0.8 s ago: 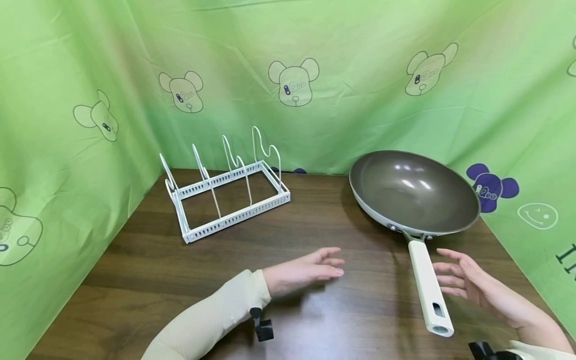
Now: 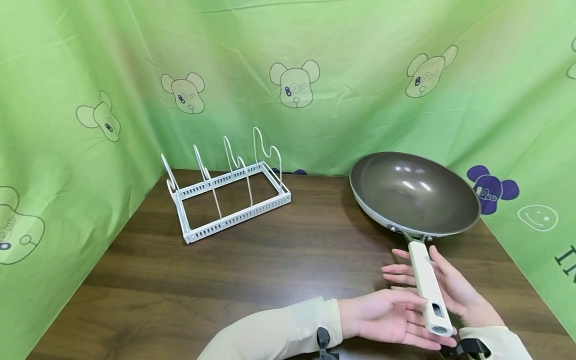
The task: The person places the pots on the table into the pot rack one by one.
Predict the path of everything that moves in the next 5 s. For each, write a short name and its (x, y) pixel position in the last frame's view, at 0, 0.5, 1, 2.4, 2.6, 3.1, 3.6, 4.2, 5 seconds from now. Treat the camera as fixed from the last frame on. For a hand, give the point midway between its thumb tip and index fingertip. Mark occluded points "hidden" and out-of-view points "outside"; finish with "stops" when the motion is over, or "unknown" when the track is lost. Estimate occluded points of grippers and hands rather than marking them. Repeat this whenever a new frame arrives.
white wok with dark interior and cream handle: (414, 199) (414, 199) (414, 198) (439, 187) (438, 183) (419, 171) (403, 169) (387, 162) (373, 156)
left hand: (455, 307) (469, 300) (456, 297) (465, 316) (460, 314) (440, 302) (428, 296) (406, 292) (385, 291)
right hand: (427, 248) (424, 247) (425, 248) (437, 251) (434, 249) (415, 239) (402, 235) (385, 232) (367, 232)

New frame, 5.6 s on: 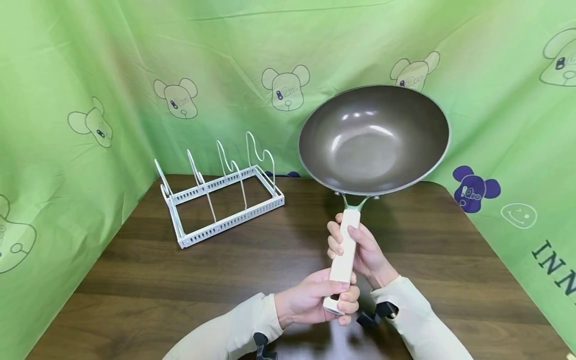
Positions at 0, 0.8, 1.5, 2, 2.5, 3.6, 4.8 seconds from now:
white wok with dark interior and cream handle: (372, 148) (369, 133) (359, 120) (336, 121) (321, 120) (301, 126) (263, 146)
left hand: (366, 286) (357, 290) (350, 301) (343, 309) (338, 310) (320, 315) (311, 321)
right hand: (357, 225) (350, 225) (340, 234) (326, 241) (318, 244) (302, 256) (284, 266)

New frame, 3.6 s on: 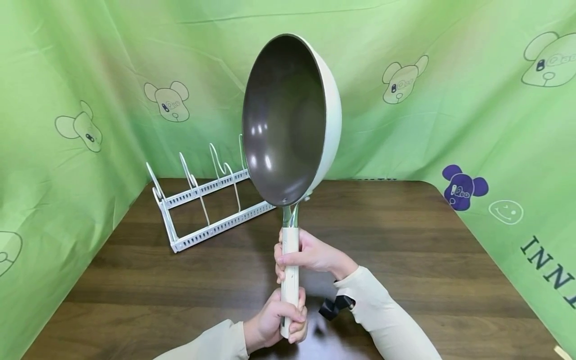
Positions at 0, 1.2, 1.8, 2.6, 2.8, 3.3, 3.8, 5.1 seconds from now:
white wok with dark interior and cream handle: (292, 128) (256, 148) (245, 165) (242, 164) (242, 162) (241, 162) stops
left hand: (314, 315) (306, 322) (303, 320) (298, 311) (299, 309) (303, 299) (308, 287) (298, 280)
right hand: (296, 257) (279, 268) (274, 265) (270, 258) (270, 257) (271, 248) (275, 244) (271, 243)

